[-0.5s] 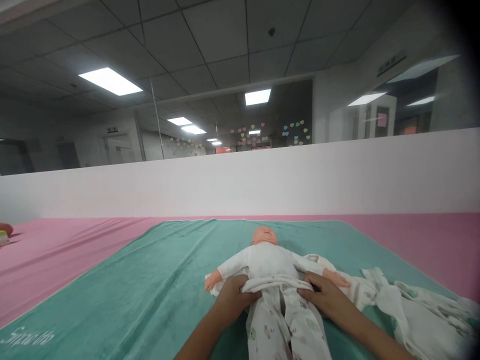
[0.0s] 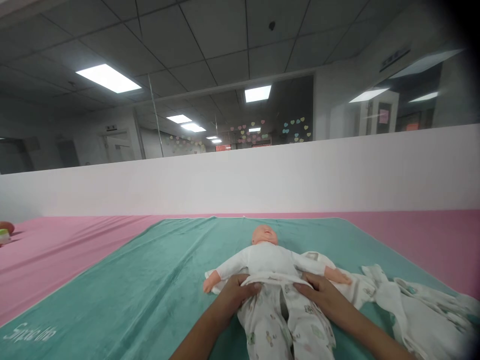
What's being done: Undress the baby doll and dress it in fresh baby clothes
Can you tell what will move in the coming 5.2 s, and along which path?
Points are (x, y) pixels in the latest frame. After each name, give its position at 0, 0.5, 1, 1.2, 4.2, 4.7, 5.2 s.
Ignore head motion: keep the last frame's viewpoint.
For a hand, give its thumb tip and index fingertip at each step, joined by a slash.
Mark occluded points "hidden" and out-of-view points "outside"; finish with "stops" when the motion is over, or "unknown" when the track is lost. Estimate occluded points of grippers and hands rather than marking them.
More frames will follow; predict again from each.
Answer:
white baby pants with olive print: (285, 320) (285, 326) (285, 340) (289, 345) hidden hidden outside
left hand: (261, 285)/(262, 292) (260, 313)/(251, 319) (261, 351)/(253, 345) (264, 351)/(252, 345) unknown
right hand: (295, 281)/(307, 296) (304, 301)/(309, 296) (320, 341)/(346, 329) (319, 338)/(345, 327) unknown

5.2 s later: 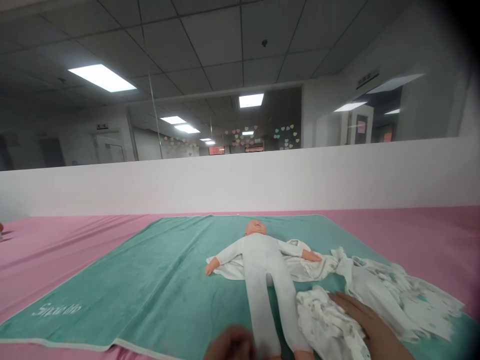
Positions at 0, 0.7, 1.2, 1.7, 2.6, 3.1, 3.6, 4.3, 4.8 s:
baby doll with white cloth body: (264, 259) (257, 255) (219, 237) (163, 249) (164, 247) (172, 245) stops
white baby pants with olive print: (330, 324) (318, 310) stops
white baby shirt with faint print: (300, 265) (300, 265) (300, 265) (300, 265) (300, 265) (279, 258) (258, 265) (272, 264) (272, 263)
left hand: (249, 309)/(252, 311) (246, 261)/(250, 250) (203, 239)/(206, 231) (147, 252)/(159, 257) (151, 257)/(153, 246) unknown
right hand: (343, 322)/(331, 300) (265, 239)/(256, 255) (226, 228)/(221, 233) (175, 239)/(173, 238) (176, 254)/(183, 242) (243, 254)/(238, 253) (301, 248)/(303, 247) (303, 246)/(310, 249) (309, 241)/(310, 240)

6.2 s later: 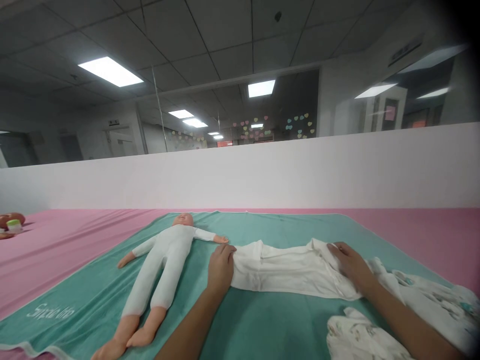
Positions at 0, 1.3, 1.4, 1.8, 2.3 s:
white baby shirt with faint print: (287, 270) (289, 278) (287, 285) (289, 283) hidden
left hand: (230, 254)/(236, 252) (268, 275)/(267, 275) (275, 278)/(279, 273) (281, 294)/(291, 274) (271, 281)/(273, 262)
right hand: (330, 245)/(332, 252) (301, 264)/(292, 250) (296, 283)/(284, 253) (290, 283)/(280, 255) unknown

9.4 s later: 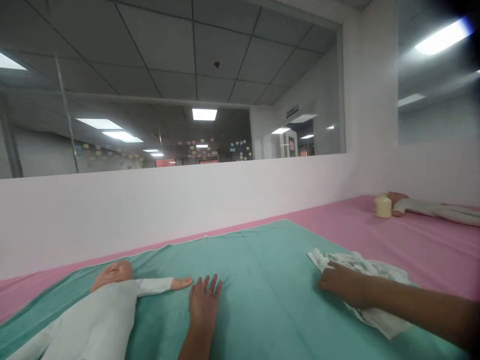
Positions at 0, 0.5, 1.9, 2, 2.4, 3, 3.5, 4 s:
white baby shirt with teal print: (367, 290) (377, 300) (264, 312) (253, 314) (255, 327) (262, 329) (266, 302) (272, 300)
right hand: (337, 298)/(325, 297) (344, 277)/(349, 282) (249, 213)/(250, 218) (260, 228)/(259, 230) (268, 277)/(266, 278) (266, 294)/(255, 288) (282, 260)/(280, 260) (260, 309)/(261, 296)

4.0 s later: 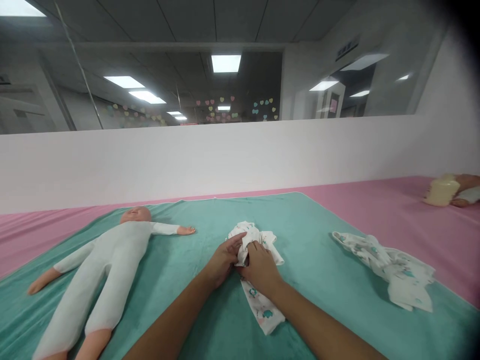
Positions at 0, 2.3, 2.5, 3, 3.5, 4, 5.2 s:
white baby shirt with teal print: (255, 260) (250, 266) (245, 267) (246, 267) (245, 255) (246, 255) (242, 247)
left hand: (239, 261)/(248, 233) (209, 238)/(214, 231) (209, 241)/(207, 239) (212, 245)/(209, 243) (211, 239)/(216, 227) (231, 251)/(231, 255) (228, 245)/(225, 230)

